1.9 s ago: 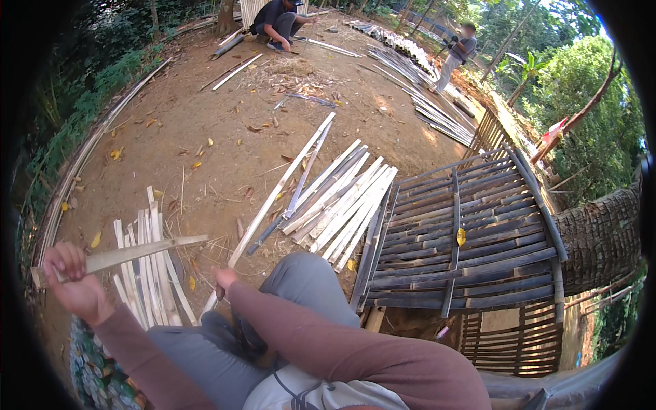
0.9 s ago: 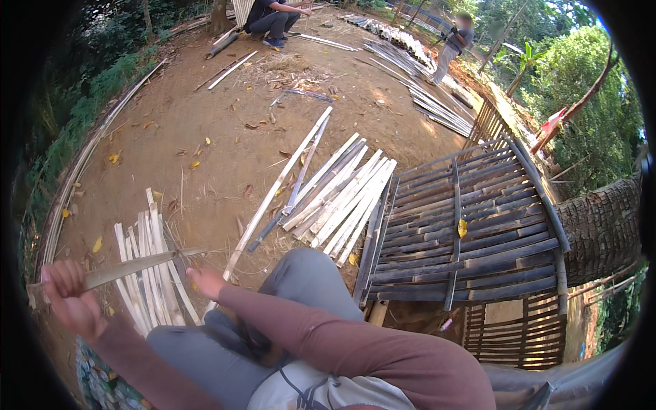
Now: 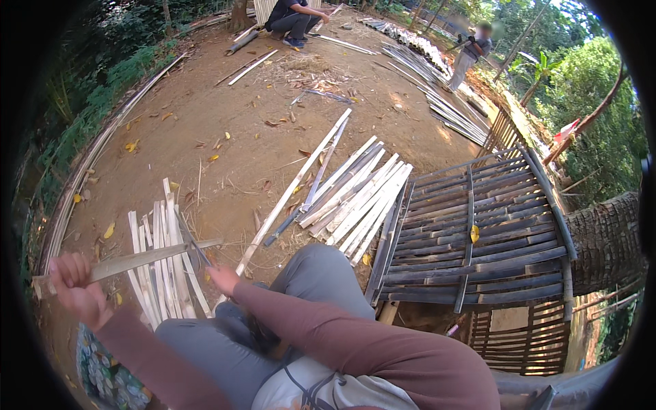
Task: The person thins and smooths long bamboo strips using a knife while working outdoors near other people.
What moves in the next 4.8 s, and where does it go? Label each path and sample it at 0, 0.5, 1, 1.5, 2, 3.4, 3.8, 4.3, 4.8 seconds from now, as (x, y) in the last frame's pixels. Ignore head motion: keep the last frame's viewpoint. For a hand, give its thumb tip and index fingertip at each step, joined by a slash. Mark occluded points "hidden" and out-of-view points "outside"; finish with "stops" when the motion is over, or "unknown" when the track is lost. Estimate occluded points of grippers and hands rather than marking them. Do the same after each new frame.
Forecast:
long dark knife with wooden handle: (195, 245) (198, 255) (182, 237) (221, 251) (216, 261) (214, 263) (226, 257) (234, 258) (217, 191)
bamboo strip with dark back: (131, 261) (135, 264) (148, 255) (133, 258) (123, 277) (134, 282) (134, 278) (121, 280) (130, 189)
left hand: (52, 259)/(68, 283) (61, 261)/(77, 283) (79, 255)/(94, 278) (49, 258)/(66, 281) (45, 279)/(66, 303) (44, 306)/(64, 327) (42, 303)/(60, 323) (43, 295)/(62, 315) (93, 111)/(120, 145)
right hand: (203, 268)/(212, 281) (211, 279)/(218, 283) (195, 266)/(200, 269) (219, 274)/(224, 280) (227, 278)/(233, 279) (225, 280)/(230, 279) (228, 277)/(235, 278) (233, 272)/(236, 278) (225, 224)/(234, 230)

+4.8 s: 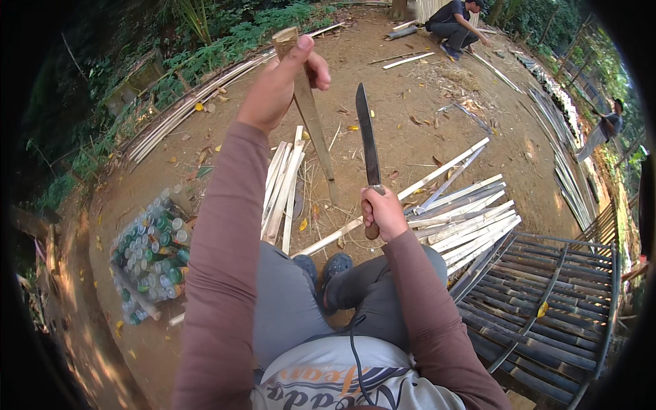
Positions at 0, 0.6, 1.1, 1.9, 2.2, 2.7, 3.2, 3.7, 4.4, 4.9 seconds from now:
long dark knife with wooden handle: (370, 159) (392, 170) (403, 175) (401, 171) (395, 167) (399, 169) (393, 149) (458, 142) (505, 251) (460, 269)
bamboo strip with dark back: (312, 118) (382, 131) (313, 120) (210, 221) (179, 210) (158, 236) (254, 214) (280, 270) (380, 300) (370, 300)
left hand: (301, 34)/(315, 76) (414, 92)/(402, 67) (312, 65)/(304, 68) (158, 293)/(164, 283) (131, 261)/(138, 247) (142, 257)/(144, 243) (247, 229)/(246, 224) (336, 249)/(323, 238) (336, 323)/(346, 296) (339, 317)/(350, 294)
right hand: (364, 190)/(369, 199) (383, 201)/(385, 207) (397, 211)/(398, 217) (396, 210)/(398, 216) (395, 205)/(397, 213) (395, 207)/(397, 213) (375, 203)/(384, 210) (388, 209)/(408, 207) (485, 264)/(480, 276) (457, 300)/(460, 311)

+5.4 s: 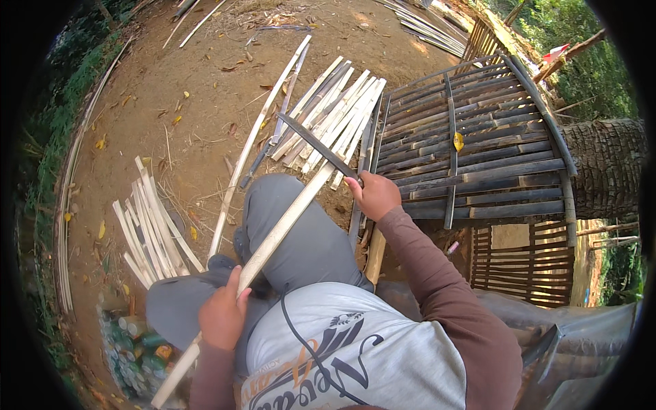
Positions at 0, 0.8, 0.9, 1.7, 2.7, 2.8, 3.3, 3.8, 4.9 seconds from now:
long dark knife with wooden handle: (327, 153) (309, 170) (311, 170) (326, 147) (335, 153) (329, 156) (321, 168) (293, 205) (423, 144)
bamboo strip with dark back: (258, 261) (259, 264) (259, 261) (260, 260) (261, 257) (261, 256) (258, 257) (263, 257) (215, 224)
left hand: (248, 294)/(237, 270) (249, 292)/(239, 268) (249, 292)/(239, 268) (249, 291)/(239, 267) (246, 289)/(238, 265) (246, 289)/(238, 265) (246, 290)/(237, 266) (260, 277)/(249, 253) (205, 249)/(195, 226)
right hand: (346, 183)/(363, 189) (344, 178)/(361, 185) (343, 179)/(360, 186) (344, 181)/(361, 185) (358, 182)/(374, 189) (358, 182)/(374, 189) (355, 183)/(371, 188) (327, 227)/(346, 222) (435, 171)/(445, 184)

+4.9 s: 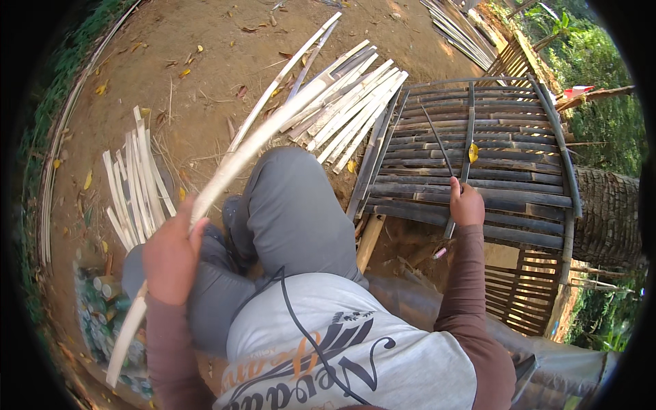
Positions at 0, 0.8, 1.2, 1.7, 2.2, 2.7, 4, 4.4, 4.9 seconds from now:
long dark knife with wooden handle: (442, 149) (341, 214) (346, 222) (352, 207) (338, 175) hidden (385, 125) (351, 96) (326, 65)
pale flat bamboo strip: hidden hidden hidden hidden hidden hidden (383, 91) (288, 29) (190, 38)
left hand: (195, 222)/(186, 194) (107, 240)/(109, 239) (107, 230)/(111, 229) (101, 242)/(107, 242) (107, 234)/(114, 235) (104, 255)/(111, 257) (291, 155)/(293, 151) (296, 67)/(301, 70) (210, 55)/(210, 49)
right hand: (449, 179)/(454, 194) (345, 219)/(347, 236) (340, 229)/(344, 239) (338, 217)/(342, 223) (328, 183)/(330, 184) (333, 164)/(338, 165) (340, 172)/(351, 166) (320, 182)/(331, 164) (288, 119)/(297, 107)

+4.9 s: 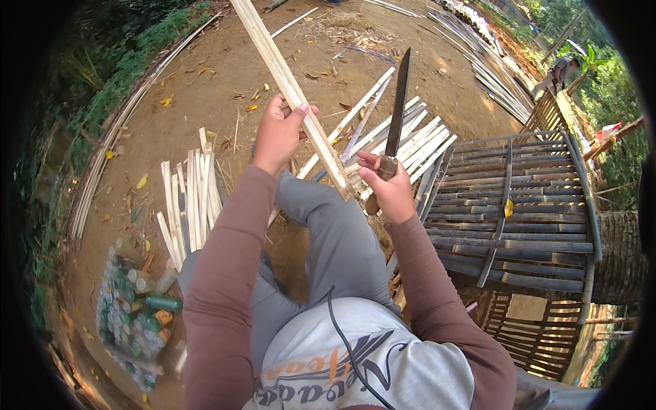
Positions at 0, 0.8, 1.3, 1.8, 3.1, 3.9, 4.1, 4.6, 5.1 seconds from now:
long dark knife with wooden handle: (396, 128) (395, 131) (404, 128) (376, 139) (377, 147) (381, 169) (376, 179) (402, 207) (392, 202)
pale flat bamboo strip: (287, 84) (294, 89) (281, 99) (275, 92) (204, 91) (413, 123) (400, 176) (363, 230) (355, 231)
left hand: (305, 104)/(303, 97) (312, 111)/(309, 99) (292, 109)/(290, 98) (293, 108)/(290, 99) (207, 107)/(215, 82) (338, 169)/(329, 191) (326, 218)/(316, 234) (313, 259)/(302, 268) (308, 262)/(297, 268)
right hand: (363, 169)/(369, 160) (363, 175)/(375, 168) (390, 179)/(395, 172) (350, 200)/(360, 192) (373, 195)/(374, 205) (399, 220)/(404, 210) (395, 225)/(404, 227) (402, 234)/(406, 244) (391, 235)/(394, 244)

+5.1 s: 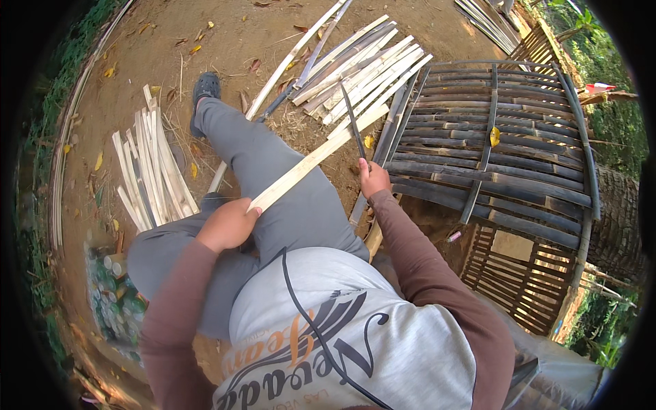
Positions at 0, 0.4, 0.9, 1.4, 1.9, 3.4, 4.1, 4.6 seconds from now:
long dark knife with wooden handle: (355, 125) (378, 123) (385, 113) (385, 116) (392, 117) (349, 138) (394, 105) (383, 115)
right hand: (356, 163)/(362, 172) (377, 151)/(380, 164) (377, 139)/(376, 154) (381, 146)/(381, 157) (380, 145)/(379, 160) (360, 170)/(364, 175) (389, 131)/(388, 147) (391, 140)/(398, 153)

